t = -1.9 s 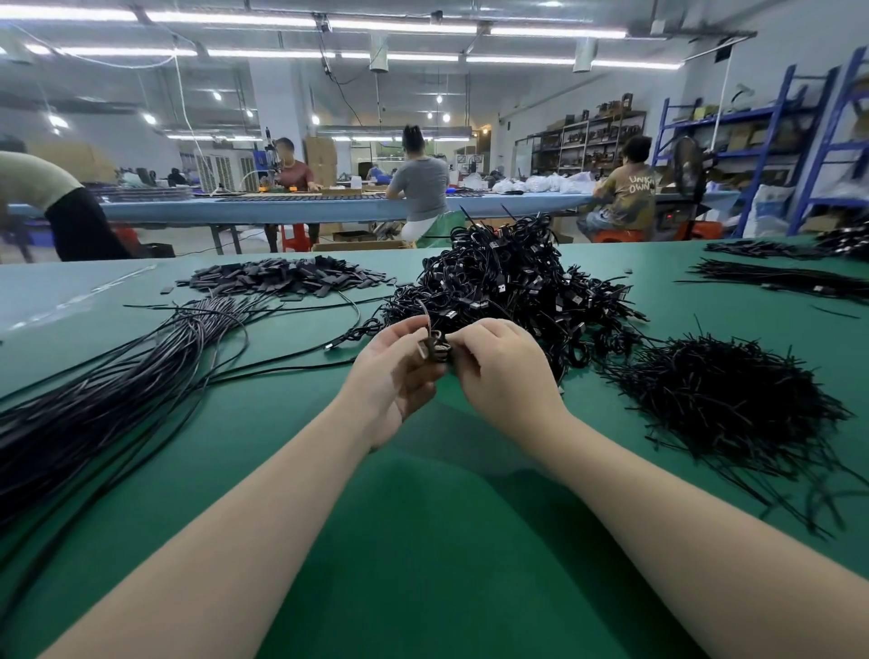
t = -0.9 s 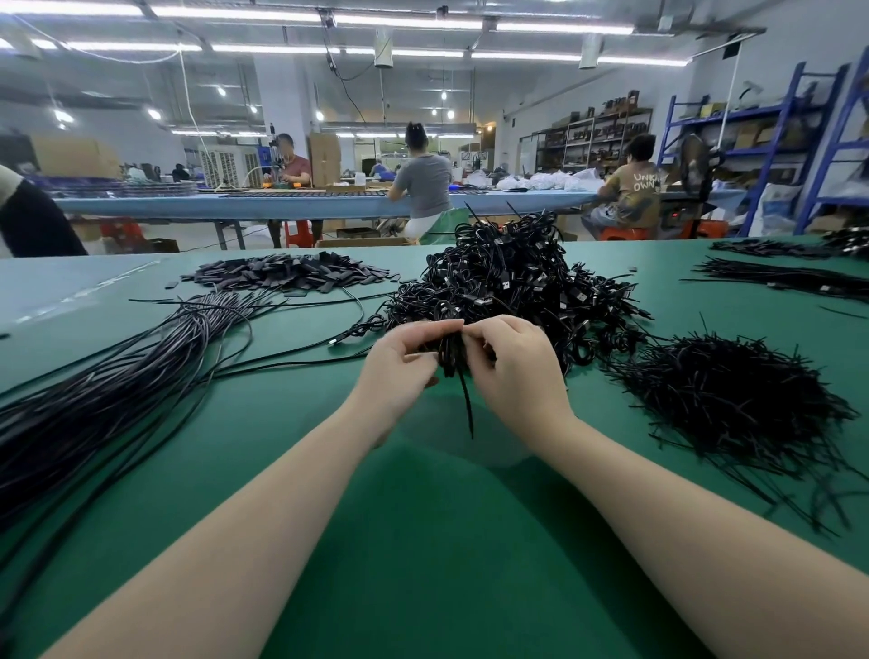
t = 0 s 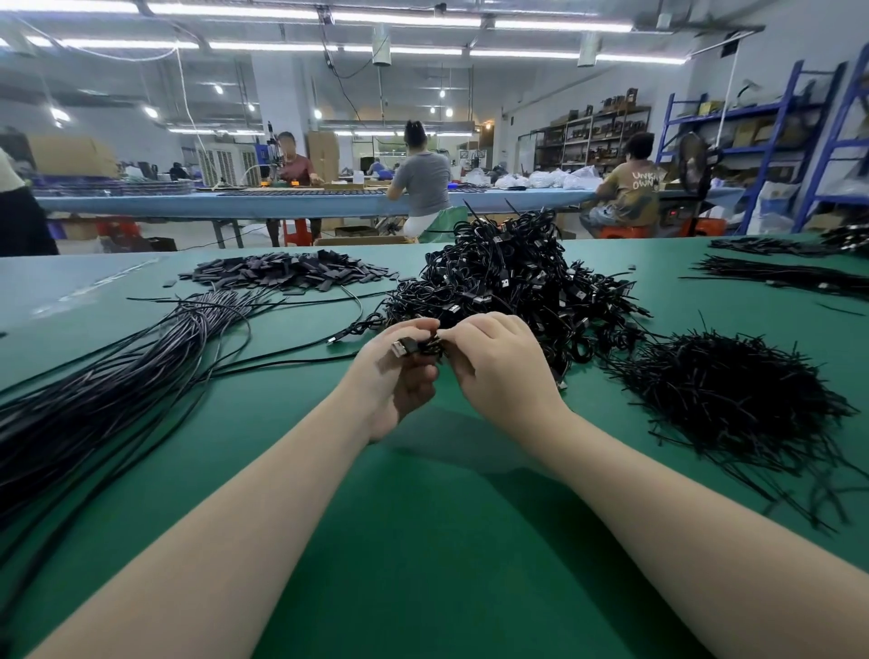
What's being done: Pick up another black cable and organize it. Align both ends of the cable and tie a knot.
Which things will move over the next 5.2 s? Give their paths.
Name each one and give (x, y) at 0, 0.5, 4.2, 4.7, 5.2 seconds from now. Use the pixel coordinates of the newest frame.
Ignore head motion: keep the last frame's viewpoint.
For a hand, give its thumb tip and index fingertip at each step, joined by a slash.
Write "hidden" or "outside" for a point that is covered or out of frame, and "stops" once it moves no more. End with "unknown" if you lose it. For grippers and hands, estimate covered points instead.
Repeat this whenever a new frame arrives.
black USB cable: (425, 348) (445, 368) hidden hidden hidden
black USB cable: hidden hidden (208, 33) (530, 229) (547, 336)
left hand: (427, 338)/(436, 323) (429, 363)/(444, 333) (188, 20)/(202, 28) (420, 315)/(425, 314) (332, 210)/(339, 224)
right hand: (459, 346)/(453, 340) (456, 346)/(447, 342) (400, 308)/(428, 249) (517, 188)/(528, 230) (449, 281)/(441, 321)

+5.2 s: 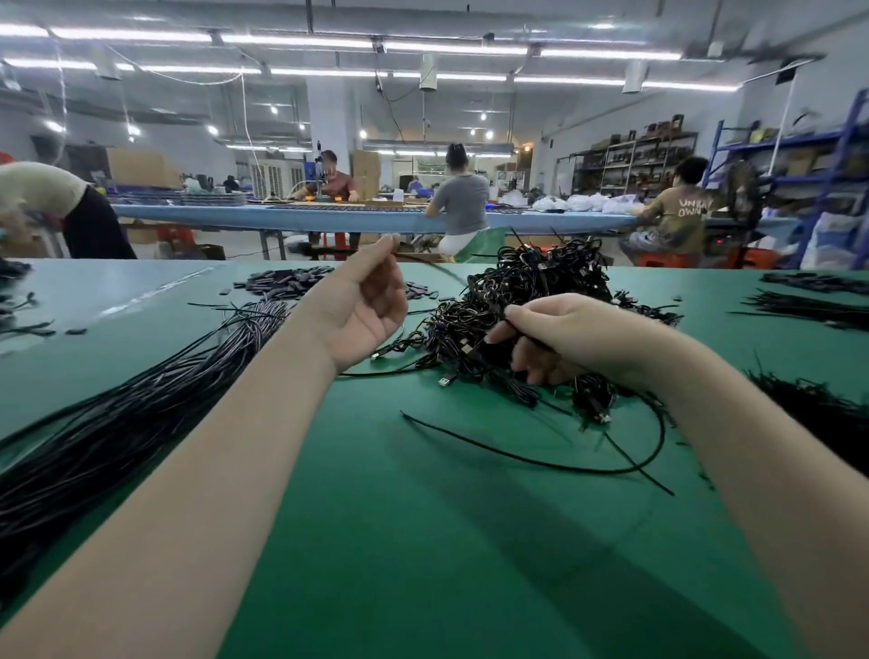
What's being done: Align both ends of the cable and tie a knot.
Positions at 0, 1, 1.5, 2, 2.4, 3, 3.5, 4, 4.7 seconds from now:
black USB cable: (597, 370) (417, 230) (416, 257) (432, 301) (422, 281) (446, 324) (458, 324) (483, 375) (442, 376)
left hand: (395, 238)/(401, 251) (374, 156)/(436, 166) (405, 199)/(457, 222) (450, 250)/(474, 298) (421, 221)/(433, 235) (459, 269)/(473, 294) (465, 286)/(479, 311) (464, 379)/(480, 342) (436, 375)/(421, 396)
right hand: (501, 309)/(490, 347) (444, 377)/(433, 422) (437, 313)/(421, 347) (465, 267)/(452, 304) (458, 324)/(439, 335) (446, 303)/(439, 333) (450, 335)/(459, 365) (482, 374)/(492, 407) (640, 370)/(673, 358)

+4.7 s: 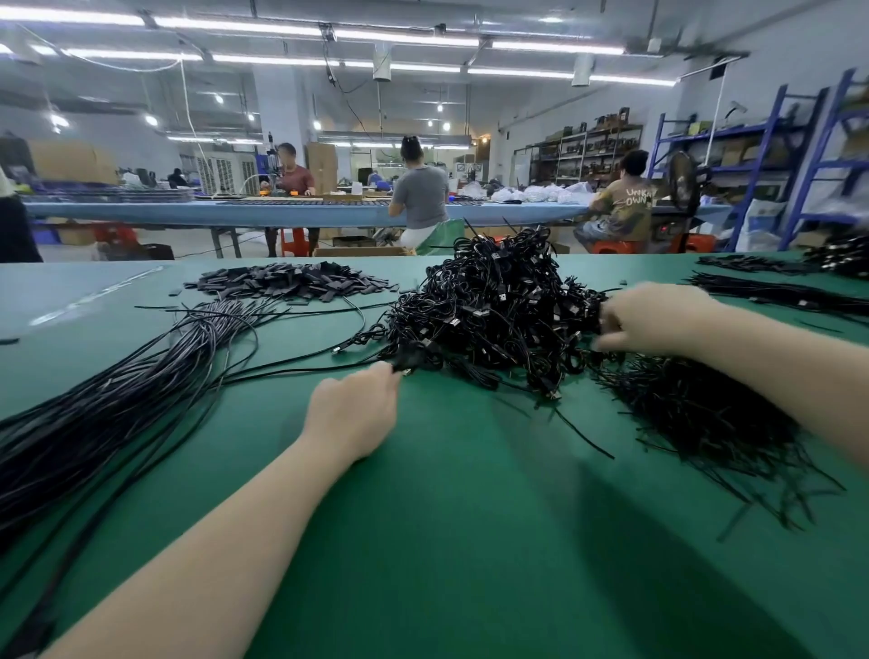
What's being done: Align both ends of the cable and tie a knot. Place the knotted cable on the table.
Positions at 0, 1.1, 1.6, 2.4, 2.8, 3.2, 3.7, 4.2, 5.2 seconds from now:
black USB cable: (402, 364) (422, 348) (413, 360) (412, 365) (453, 384) (503, 407) (430, 340) (434, 346) (425, 363)
black twist tie: hidden hidden (423, 361) (409, 357) (450, 371) (496, 388) (435, 351) (432, 362) hidden
left hand: (396, 364)/(382, 385) (414, 349)/(410, 372) (413, 363)/(399, 386) (410, 371)/(402, 388) (415, 375)/(407, 381) (485, 405)/(473, 397) (426, 344)/(428, 340) (424, 354)/(427, 356) (417, 329)/(446, 328)
right hand: (583, 348)/(612, 336) (437, 353)/(442, 307) (425, 360)/(424, 360) (411, 368)/(411, 363) (400, 357)/(406, 353) (490, 389)/(505, 394) (433, 345)/(442, 355) (429, 364)/(428, 369) (439, 349)/(438, 348)

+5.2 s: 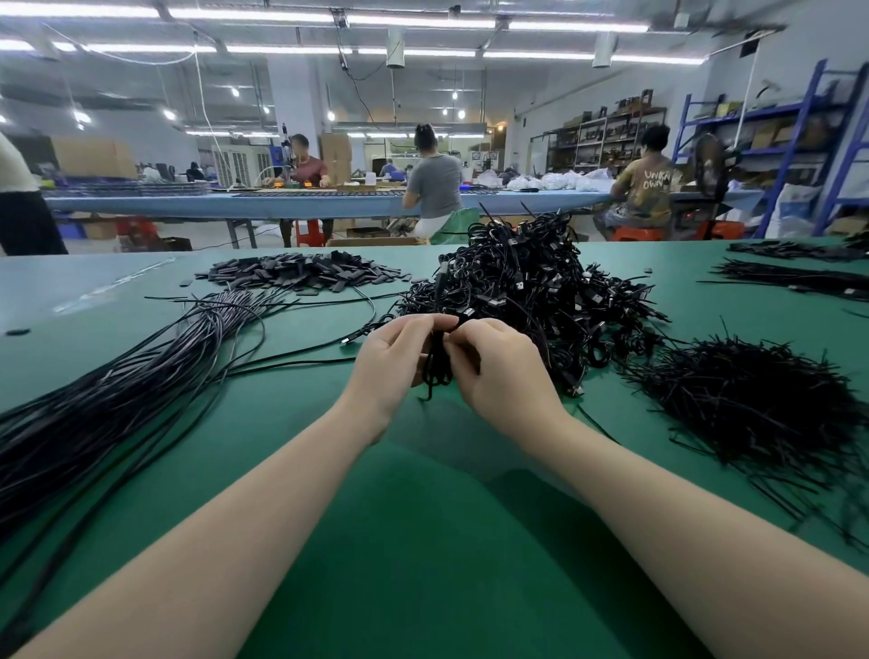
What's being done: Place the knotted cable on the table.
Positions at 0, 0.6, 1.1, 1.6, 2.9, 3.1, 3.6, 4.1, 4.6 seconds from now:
black USB cable: (437, 356) (447, 355) (439, 352) (445, 331) (449, 350) (458, 354) (459, 332) (421, 337) hidden
left hand: (429, 320)/(460, 318) (443, 362)/(447, 324) (438, 330)/(437, 317) (444, 347)/(450, 331) (441, 329)/(450, 319) (447, 357)/(462, 322) (456, 327)/(446, 319) (436, 331)/(430, 330) (403, 350)/(418, 347)
right hand: (453, 341)/(452, 340) (460, 345)/(447, 340) (466, 344)/(460, 339) (463, 337)/(450, 331) (478, 317)/(463, 321) (477, 321)/(468, 326) (476, 321)/(470, 320) (461, 327)/(453, 335) (531, 231)/(545, 212)

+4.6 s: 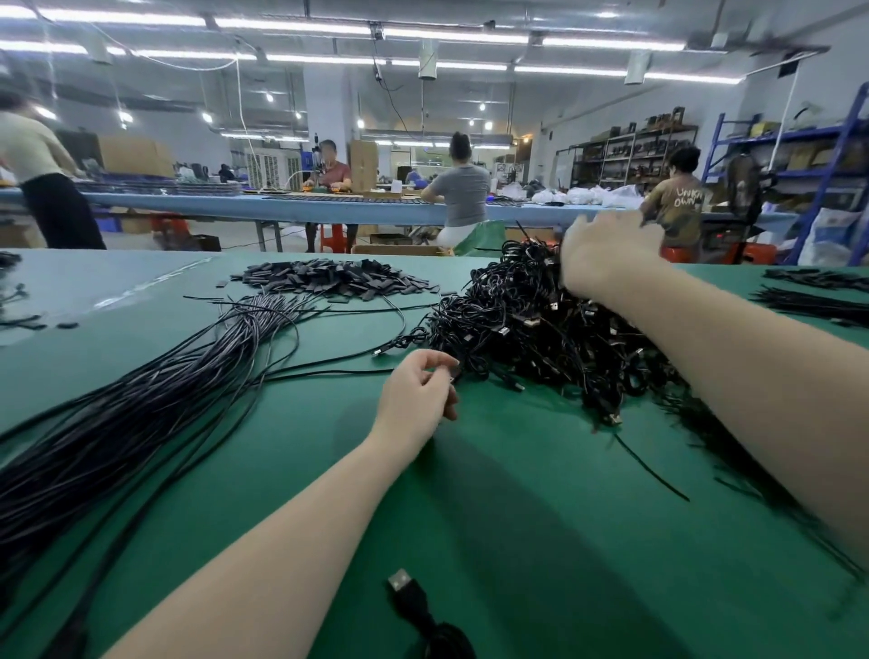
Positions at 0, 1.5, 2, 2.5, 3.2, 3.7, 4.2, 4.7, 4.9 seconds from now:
black USB cable: hidden outside (498, 212) (578, 350) (556, 348) (506, 371) (396, 255) (420, 258) (430, 264)
left hand: (438, 368)/(454, 366) (31, 310)/(65, 306) (471, 196)/(501, 191) (506, 336)/(519, 311) (359, 189)/(362, 209) (463, 248)/(451, 316) (381, 128)/(425, 151) (412, 168)/(471, 204) (446, 187)/(468, 249)
right hand: (575, 255)/(589, 237) (473, 415)/(475, 416) (481, 229)/(530, 153) (506, 309)/(547, 333) (521, 326)/(557, 367) (492, 345)/(531, 384) (424, 388)/(431, 438) (442, 354)/(430, 387) (472, 348)/(482, 393)

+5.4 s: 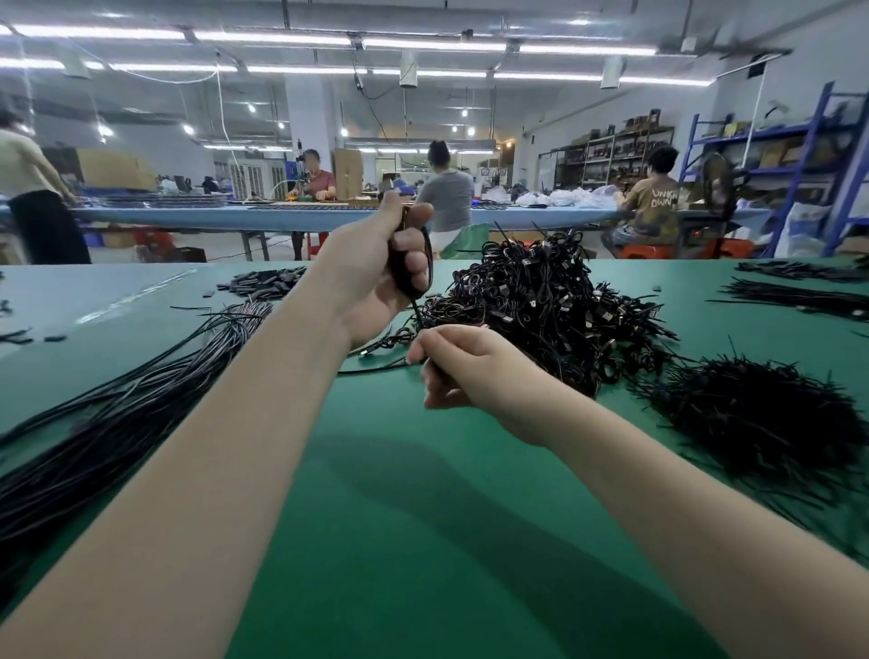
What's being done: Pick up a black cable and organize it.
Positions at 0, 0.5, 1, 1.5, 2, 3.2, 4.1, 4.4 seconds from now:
black USB cable: (411, 269) (436, 313) (448, 323) (460, 318) (469, 337) (459, 373) (451, 360) (457, 374)
left hand: (399, 196)/(435, 216) (437, 264)/(447, 287) (454, 268)/(469, 291) (463, 278)/(480, 305) (475, 308)/(490, 336) (455, 379)/(441, 403) (453, 370)/(438, 398) (467, 373)/(456, 383)
right hand: (417, 336)/(406, 366) (453, 314)/(443, 326) (452, 309)/(446, 333) (445, 322)/(458, 352) (448, 347)/(445, 372) (558, 337)/(594, 327) (466, 360)/(468, 360) (464, 363)/(462, 366)

